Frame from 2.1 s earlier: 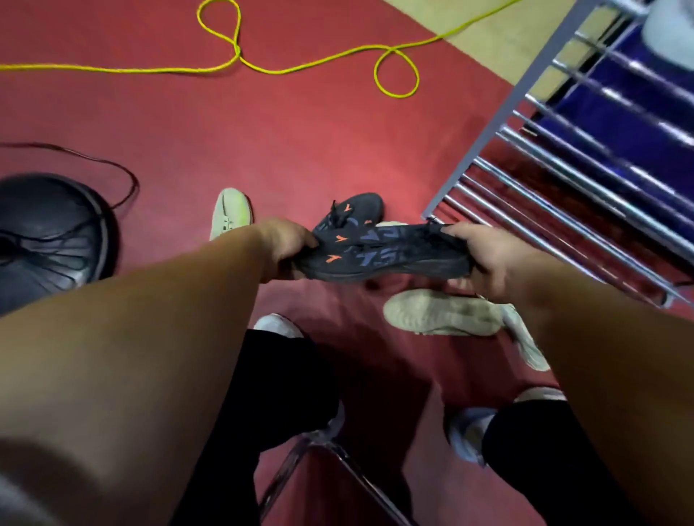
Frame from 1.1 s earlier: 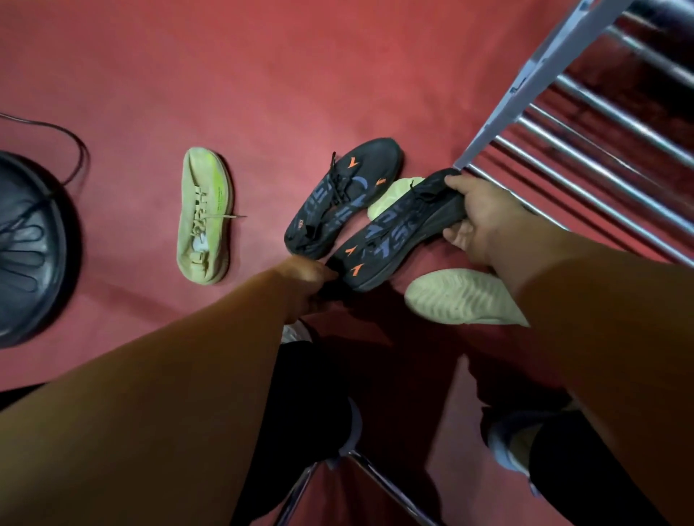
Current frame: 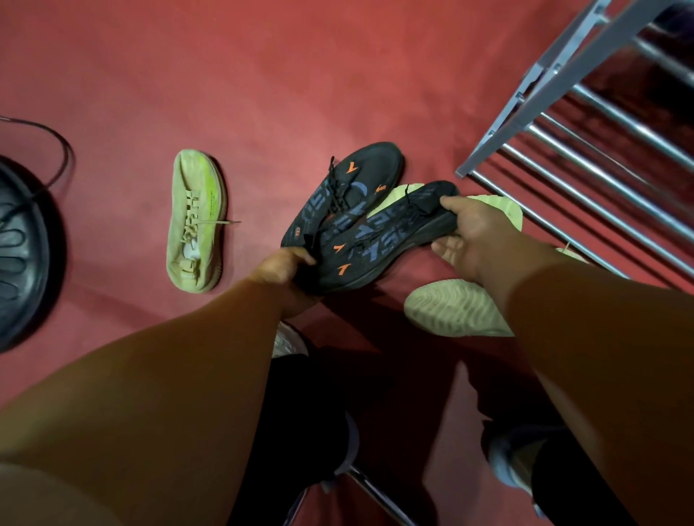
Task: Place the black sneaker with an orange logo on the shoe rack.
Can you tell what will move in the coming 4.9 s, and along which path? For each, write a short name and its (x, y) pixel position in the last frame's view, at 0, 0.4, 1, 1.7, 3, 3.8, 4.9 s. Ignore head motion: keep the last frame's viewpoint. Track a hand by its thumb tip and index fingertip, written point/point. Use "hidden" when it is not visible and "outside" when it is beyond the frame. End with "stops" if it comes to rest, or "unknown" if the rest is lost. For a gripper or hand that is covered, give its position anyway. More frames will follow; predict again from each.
black sneaker with orange logo: (380, 239) (383, 234) (448, 250) outside outside outside outside
black sneaker with orange logo: (343, 197) (343, 197) (400, 255) hidden outside outside outside
left hand: (317, 274)/(324, 267) (301, 234)/(314, 248) (373, 275)/(381, 286) unknown
right hand: (435, 201)/(434, 210) (439, 195)/(436, 204) (449, 283)/(443, 268) unknown

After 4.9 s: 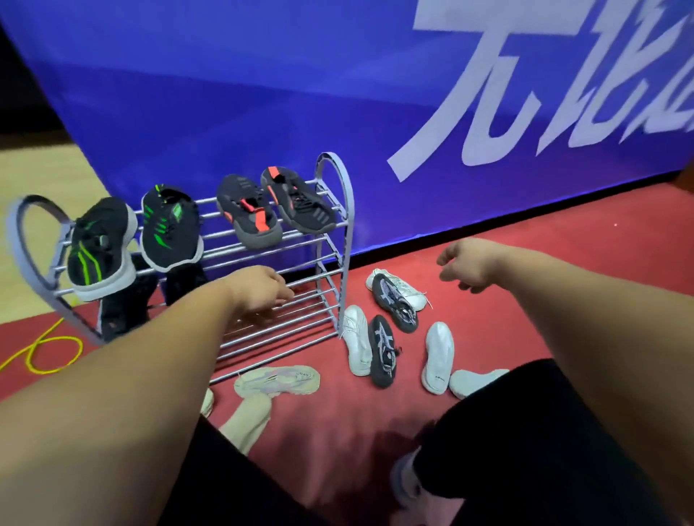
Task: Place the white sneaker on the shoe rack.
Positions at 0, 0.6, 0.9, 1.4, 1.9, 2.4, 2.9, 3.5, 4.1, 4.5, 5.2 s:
white sneaker: (477, 382) (477, 382) (477, 382) (477, 382) (477, 382) (477, 382) (488, 386) (488, 361) (495, 370) (499, 353) (450, 334)
white sneaker: (438, 357) (438, 357) (438, 357) (438, 357) (438, 357) (438, 357) (438, 357) (438, 357) (433, 356) (431, 352) (375, 329)
left hand: (290, 296)/(284, 298) (432, 281)/(426, 274) (470, 280)/(465, 274) (432, 294)/(436, 294) (470, 346)/(470, 349) (453, 378)/(454, 375) (449, 381)/(460, 376) (419, 364)/(422, 363) (438, 375)/(434, 376) (433, 342)/(427, 345) (385, 294)/(375, 296)
right hand: (443, 276)/(439, 267) (570, 307)/(565, 299) (602, 323)/(599, 321) (524, 322)/(522, 320) (527, 372)/(526, 377) (520, 357)/(519, 376) (519, 357)/(518, 376) (515, 344)/(514, 345) (527, 379)/(534, 382) (524, 356)/(526, 353) (471, 322)/(476, 332)

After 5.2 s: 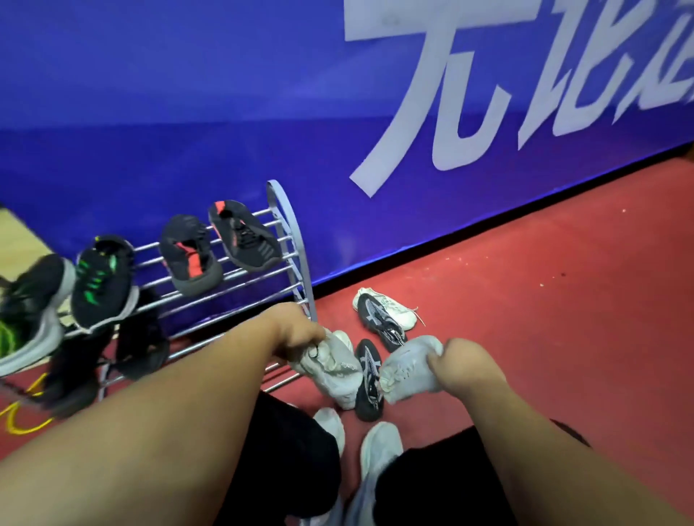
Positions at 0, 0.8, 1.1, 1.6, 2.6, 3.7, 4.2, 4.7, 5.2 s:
white sneaker: (411, 369) (282, 331) (235, 313) (200, 306) (195, 307) (223, 311) stops
white sneaker: (331, 369) (164, 451) (151, 443) (158, 400) (241, 303) (268, 289) stops
left hand: (324, 334)/(310, 339) (130, 426)/(131, 447) (99, 432)/(95, 446) (105, 412)/(106, 415) (237, 324)/(243, 326) (215, 343)/(208, 326) (218, 339)/(219, 332) (231, 326)/(225, 322) (255, 302)/(251, 295)
right hand: (433, 353)/(442, 363) (324, 308)/(319, 318) (261, 334)/(261, 325) (203, 326)/(206, 327) (242, 300)/(245, 307) (280, 309)/(282, 303) (287, 308)/(289, 305) (317, 294)/(318, 293) (398, 264)/(403, 263)

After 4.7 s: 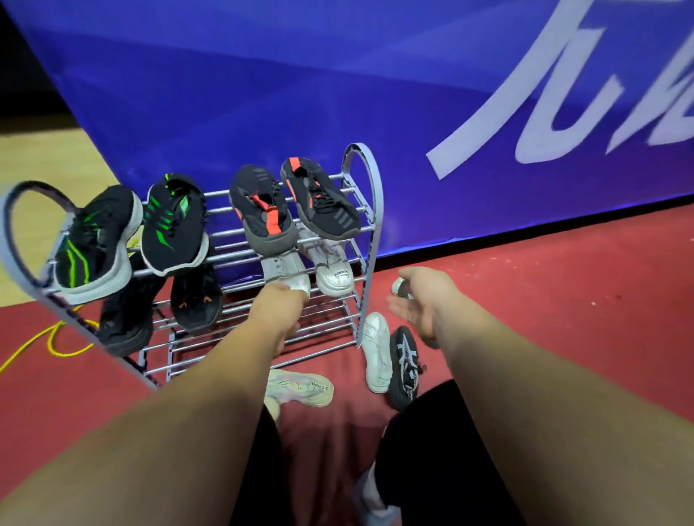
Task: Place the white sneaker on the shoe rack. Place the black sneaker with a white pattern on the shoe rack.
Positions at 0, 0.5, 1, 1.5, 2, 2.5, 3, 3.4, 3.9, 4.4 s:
black sneaker with white pattern: (419, 304) (419, 304) (419, 304) (419, 304) (419, 304) (416, 310) (412, 310) (442, 334) (450, 342) (418, 366)
black sneaker with white pattern: (403, 367) (403, 367) (403, 367) (403, 367) (403, 367) (406, 357) (403, 358) (394, 352) (361, 358) (297, 390)
left hand: (304, 295)/(295, 289) (355, 278)/(350, 269) (403, 308)/(400, 305) (406, 326)/(405, 327) (387, 366)/(383, 366) (419, 374)/(403, 397) (407, 382)/(400, 387) (392, 357)/(386, 362) (363, 338)/(354, 341) (290, 349)/(275, 360)
right hand: (400, 278)/(396, 276) (524, 264)/(521, 263) (549, 308)/(538, 312) (507, 323)/(499, 326) (452, 337)/(449, 337) (429, 325)/(426, 334) (417, 335)/(422, 337) (443, 324)/(443, 328) (467, 329)/(464, 330) (433, 347)/(430, 353)

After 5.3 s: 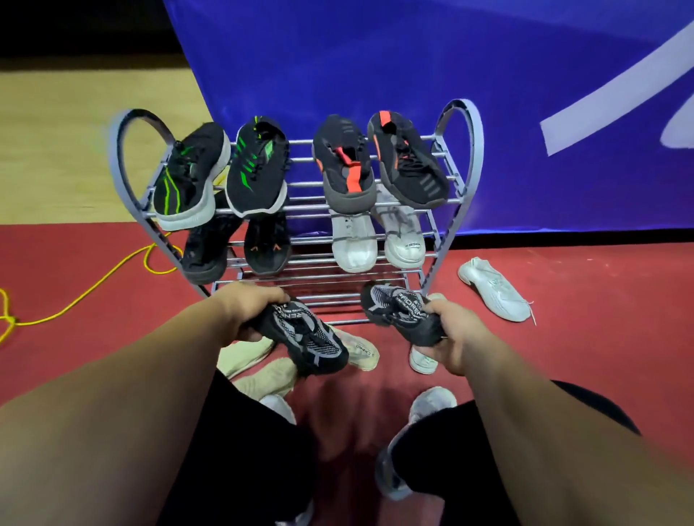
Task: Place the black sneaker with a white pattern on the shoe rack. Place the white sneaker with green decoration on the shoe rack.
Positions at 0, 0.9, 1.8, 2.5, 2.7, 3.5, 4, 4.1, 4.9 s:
black sneaker with white pattern: (401, 312) (396, 285) stops
black sneaker with white pattern: (303, 334) (332, 338) (351, 288) (360, 286) stops
left hand: (290, 300)/(281, 305) (325, 294)/(318, 304) (349, 293)/(347, 298) (350, 303)/(352, 304) (353, 309)/(356, 310) (521, 299)/(511, 301) (550, 297)/(546, 302) (520, 305)/(519, 310) (439, 349)/(432, 353)
right hand: (421, 312)/(418, 312) (396, 309)/(393, 314) (355, 283)/(363, 278) (369, 316)/(364, 316) (394, 319)/(390, 317) outside/(673, 354) (671, 347)/(658, 344) (628, 343)/(619, 342) (517, 317)/(517, 318)

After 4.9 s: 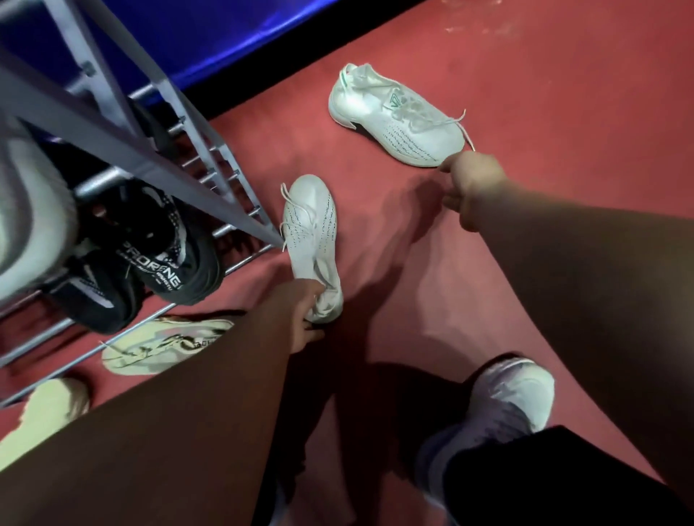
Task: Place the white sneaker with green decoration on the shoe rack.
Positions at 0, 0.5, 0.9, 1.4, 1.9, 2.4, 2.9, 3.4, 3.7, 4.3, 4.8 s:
white sneaker with green decoration: (396, 117) (396, 117) (392, 117) (371, 116) (377, 163) (393, 282) hidden hidden outside outside outside
white sneaker with green decoration: (312, 247) (312, 247) (312, 240) (317, 239) (311, 255) (215, 450) hidden outside outside outside outside
left hand: (330, 291)/(326, 292) (335, 275)/(332, 281) (330, 275)/(328, 283) (338, 267)/(338, 282) (307, 265)/(313, 282) (143, 524)/outside unknown
right hand: (441, 171)/(441, 170) (434, 145)/(432, 151) (447, 136)/(440, 141) (400, 145)/(399, 148) (399, 182)/(395, 188) (495, 383)/(502, 418) unknown

